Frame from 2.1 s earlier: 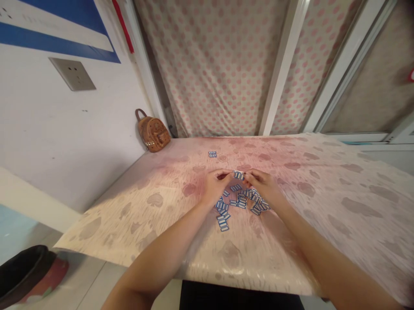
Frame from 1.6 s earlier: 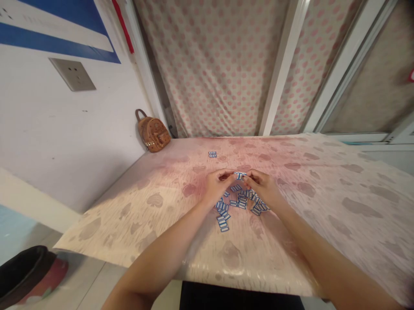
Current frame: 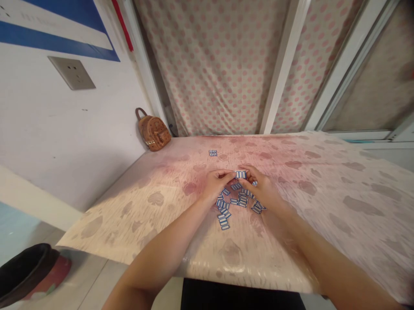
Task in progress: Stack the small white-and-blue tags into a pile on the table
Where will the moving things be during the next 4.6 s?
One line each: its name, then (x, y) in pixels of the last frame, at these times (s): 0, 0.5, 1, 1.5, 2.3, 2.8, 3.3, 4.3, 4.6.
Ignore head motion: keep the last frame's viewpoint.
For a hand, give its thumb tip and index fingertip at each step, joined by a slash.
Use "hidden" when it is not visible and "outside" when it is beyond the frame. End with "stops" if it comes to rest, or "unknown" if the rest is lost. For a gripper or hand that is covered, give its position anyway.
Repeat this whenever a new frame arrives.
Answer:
small stack of white-and-blue tags: (241, 174) (238, 177) (239, 175) (241, 176) (231, 171) (232, 171) (230, 170) (237, 175) (239, 176)
white-and-blue tag: hidden hidden hidden hidden hidden hidden (230, 202) (241, 176) (241, 176)
left hand: (238, 174)/(238, 175) (235, 168)/(234, 179) (235, 170)/(237, 177) (239, 174)/(240, 179) (225, 169)/(227, 171) (226, 170)/(227, 173) (223, 168)/(225, 171) (233, 173)/(235, 175) (235, 175)/(238, 177)
right hand: (241, 179)/(238, 170) (242, 177)/(245, 183) (243, 176)/(246, 183) (242, 175)/(244, 183) (236, 201)/(233, 195) (237, 201)/(239, 202) (226, 204)/(229, 203) (244, 177)/(247, 179) (245, 176)/(248, 180)

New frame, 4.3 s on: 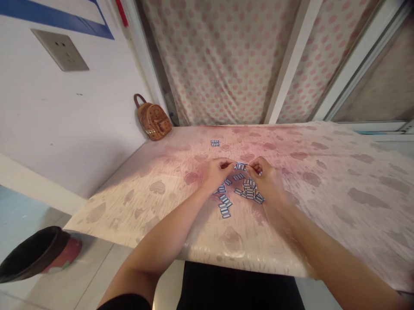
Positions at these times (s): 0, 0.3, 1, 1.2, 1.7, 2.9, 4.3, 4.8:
small stack of white-and-blue tags: (239, 165) (242, 167) (242, 165) (242, 165) (231, 159) (236, 162) (241, 165) (240, 165)
white-and-blue tag: (226, 201) (226, 201) (226, 201) (226, 201) (226, 201) (242, 163) (243, 165) hidden
left hand: (236, 163)/(237, 165) (238, 165)/(240, 167) (237, 163)/(238, 165) (236, 163)/(237, 165) (225, 158)/(227, 160) (230, 161)/(232, 163) (235, 163)/(237, 166) (235, 164)/(237, 166)
right hand: (247, 167)/(250, 169) (248, 167)/(251, 170) (243, 171)/(242, 157) (245, 170)/(239, 162) (238, 178)/(239, 181) (245, 166)/(249, 169) (243, 172)/(243, 157) (246, 167)/(246, 168)

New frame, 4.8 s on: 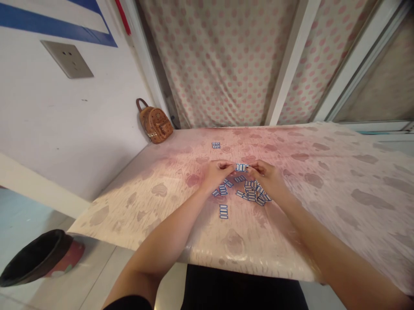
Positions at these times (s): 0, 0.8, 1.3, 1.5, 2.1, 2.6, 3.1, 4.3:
small stack of white-and-blue tags: (241, 167) (218, 148) stops
left hand: (237, 166)/(238, 168) (217, 149)/(213, 151) unknown
right hand: (247, 169)/(247, 170) (257, 163)/(256, 171) (256, 164)/(254, 172) (258, 163)/(255, 170) (280, 153)/(278, 155) (280, 154)/(278, 156) (275, 157)/(273, 158) (272, 160)/(269, 159)

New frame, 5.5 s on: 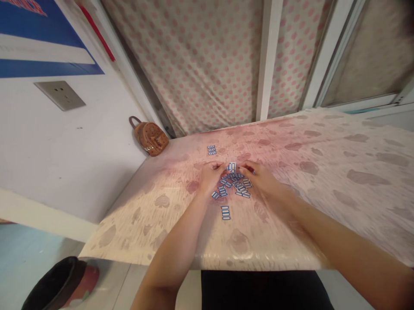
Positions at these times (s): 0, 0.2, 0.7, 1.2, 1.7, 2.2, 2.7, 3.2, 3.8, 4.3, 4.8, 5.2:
small stack of white-and-blue tags: (232, 167) (237, 169) (235, 169) (231, 168) (227, 165) (227, 165) (231, 166) (239, 168) stops
white-and-blue tag: hidden (240, 171) (251, 157) (253, 161) (254, 166) (252, 165) hidden hidden hidden hidden hidden hidden
white-and-blue tag: hidden hidden hidden hidden hidden (248, 181) (245, 166) (242, 170) hidden hidden hidden hidden
left hand: (229, 163)/(228, 167) (236, 167)/(235, 169) (231, 168)/(232, 170) (227, 166)/(227, 168) (224, 164)/(224, 164) (225, 164)/(224, 164) (228, 165)/(228, 166) (238, 167)/(239, 168) (240, 167)/(242, 169) (238, 165)/(238, 167) stops
right hand: (239, 170)/(238, 173) (240, 168)/(242, 172) (257, 159)/(256, 164) (259, 162)/(259, 167) (256, 165)/(253, 168) (248, 184)/(249, 180) (249, 164)/(246, 168) (246, 167)/(249, 171) (245, 167)/(248, 171) (245, 167)/(244, 164) (243, 167)/(244, 170) (241, 171)/(238, 160)

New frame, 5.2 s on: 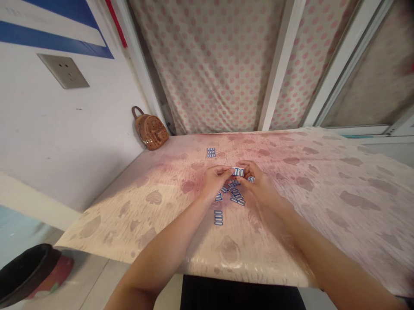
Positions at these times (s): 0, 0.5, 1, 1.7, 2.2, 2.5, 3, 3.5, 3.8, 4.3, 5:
small stack of white-and-blue tags: (239, 172) (239, 171) (239, 172) (219, 158) (221, 159) (222, 159) (223, 160) (225, 161) (224, 162) (226, 164) (231, 167)
white-and-blue tag: hidden hidden hidden hidden hidden hidden hidden hidden (246, 177) (248, 176) (244, 168)
left hand: (235, 169)/(235, 171) (235, 169)/(236, 171) (236, 170)/(236, 172) (215, 155)/(215, 160) (218, 157)/(218, 160) (219, 157)/(219, 161) (219, 159)/(220, 161) (221, 160)/(221, 162) (221, 160)/(221, 163) (225, 161)/(223, 164) (228, 166)/(228, 168)
right hand: (239, 177)/(238, 166) (241, 175)/(237, 168) (242, 172)/(243, 174) (228, 193)/(217, 196) (222, 198)/(216, 192) (221, 201)/(216, 197) (225, 193)/(222, 192) (226, 190)/(224, 193) (249, 173)/(247, 175) (248, 184)/(246, 185) (244, 170)/(246, 175)

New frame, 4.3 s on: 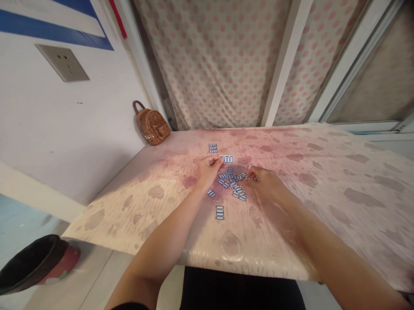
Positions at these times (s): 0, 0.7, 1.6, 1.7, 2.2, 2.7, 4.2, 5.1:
white-and-blue tag: (219, 213) (219, 213) (219, 213) (219, 213) (219, 213) (219, 213) (220, 213) (245, 165)
small stack of white-and-blue tags: (228, 159) (233, 163) (241, 166) (241, 166) (241, 166) (232, 160) (228, 159) (238, 164)
white-and-blue tag: (250, 172) (246, 164) (243, 166) (243, 166) hidden hidden hidden hidden
left hand: (227, 157)/(225, 160) (230, 161)/(230, 164) (239, 165)/(238, 167) (238, 165)/(238, 167) (239, 166)/(239, 167) (230, 160)/(228, 162) (225, 158)/(224, 160) (234, 163)/(233, 165)
right hand: (250, 180)/(248, 180) (246, 166)/(249, 171) (244, 169)/(247, 175) (244, 169)/(247, 175) (247, 165)/(247, 168) (249, 171)/(242, 169) (223, 206)/(224, 202) (243, 168)/(247, 170)

